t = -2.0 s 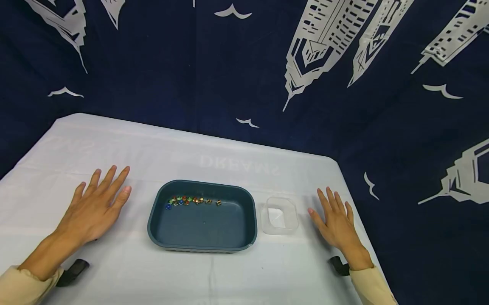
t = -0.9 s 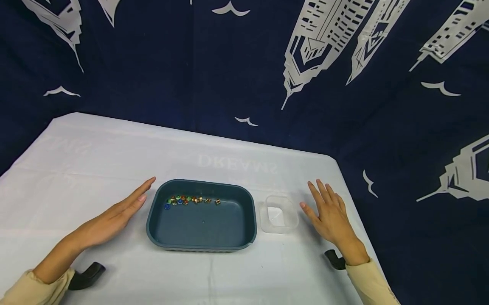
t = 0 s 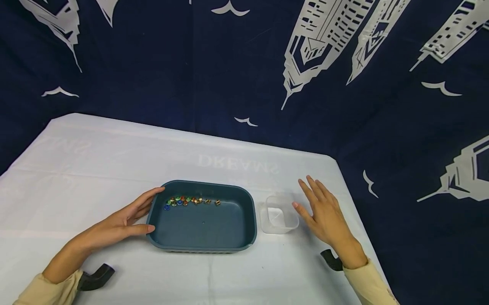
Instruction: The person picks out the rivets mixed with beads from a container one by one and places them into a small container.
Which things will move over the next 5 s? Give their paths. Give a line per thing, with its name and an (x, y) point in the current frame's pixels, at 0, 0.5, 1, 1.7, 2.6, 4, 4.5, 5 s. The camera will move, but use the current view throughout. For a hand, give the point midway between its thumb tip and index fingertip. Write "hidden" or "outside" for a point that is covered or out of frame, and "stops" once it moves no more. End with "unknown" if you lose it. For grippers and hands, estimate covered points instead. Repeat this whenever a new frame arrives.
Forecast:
right hand: (302, 193) (295, 194) (286, 190) (273, 191) (250, 189) (222, 205) (220, 206) (221, 210)

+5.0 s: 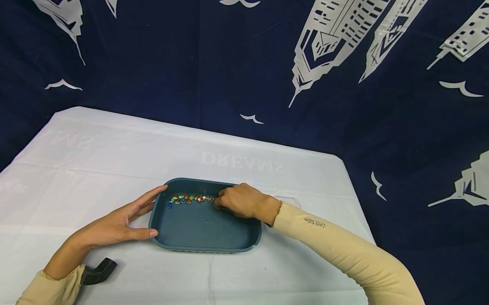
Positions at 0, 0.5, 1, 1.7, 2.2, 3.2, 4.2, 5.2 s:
small metal rivet: hidden hidden hidden hidden (229, 198) (251, 194) (268, 196) (283, 201)
right hand: (226, 209) (227, 210) (228, 209) (231, 205) (237, 198) (258, 195) (273, 198) (289, 203)

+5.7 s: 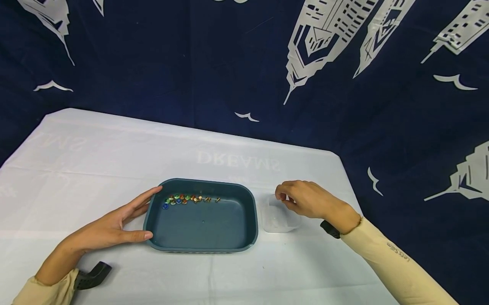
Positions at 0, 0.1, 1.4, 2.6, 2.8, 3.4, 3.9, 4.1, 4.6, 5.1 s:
right hand: (289, 202) (289, 202) (286, 198) (272, 194) (267, 193) (254, 196) (244, 196) (240, 196) (232, 198) (222, 201)

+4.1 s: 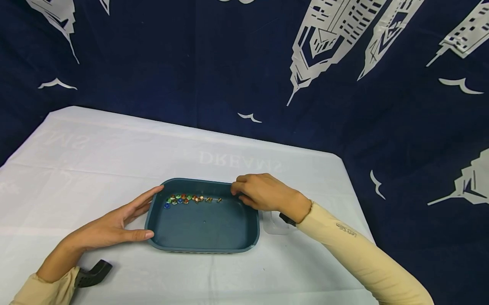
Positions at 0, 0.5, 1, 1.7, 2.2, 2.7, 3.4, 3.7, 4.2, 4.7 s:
right hand: (242, 197) (234, 199) (224, 202) (224, 203) (227, 205) (231, 208) (230, 209) (231, 209) stops

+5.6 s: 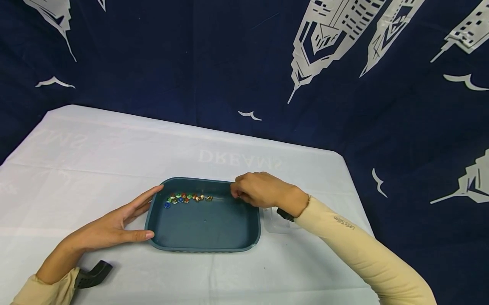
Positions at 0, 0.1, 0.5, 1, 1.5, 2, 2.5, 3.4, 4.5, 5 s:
small metal rivet: (237, 197) (239, 197) (248, 194) (258, 194) (268, 194) (278, 196) (283, 200) (276, 220) stops
right hand: (245, 198) (247, 197) (255, 196) (264, 195) (274, 196) (284, 198) (290, 202) (291, 200) (279, 195) (266, 194)

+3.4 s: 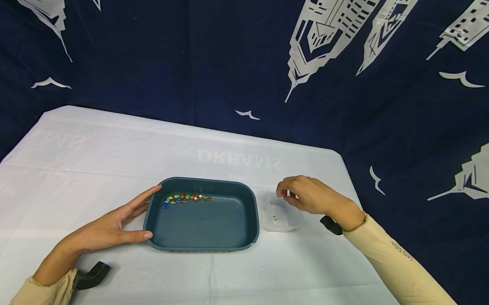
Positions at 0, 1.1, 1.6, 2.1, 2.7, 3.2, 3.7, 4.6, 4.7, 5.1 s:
right hand: (289, 199) (277, 194) (264, 193) (253, 196) (240, 200) (229, 199) (220, 202) stops

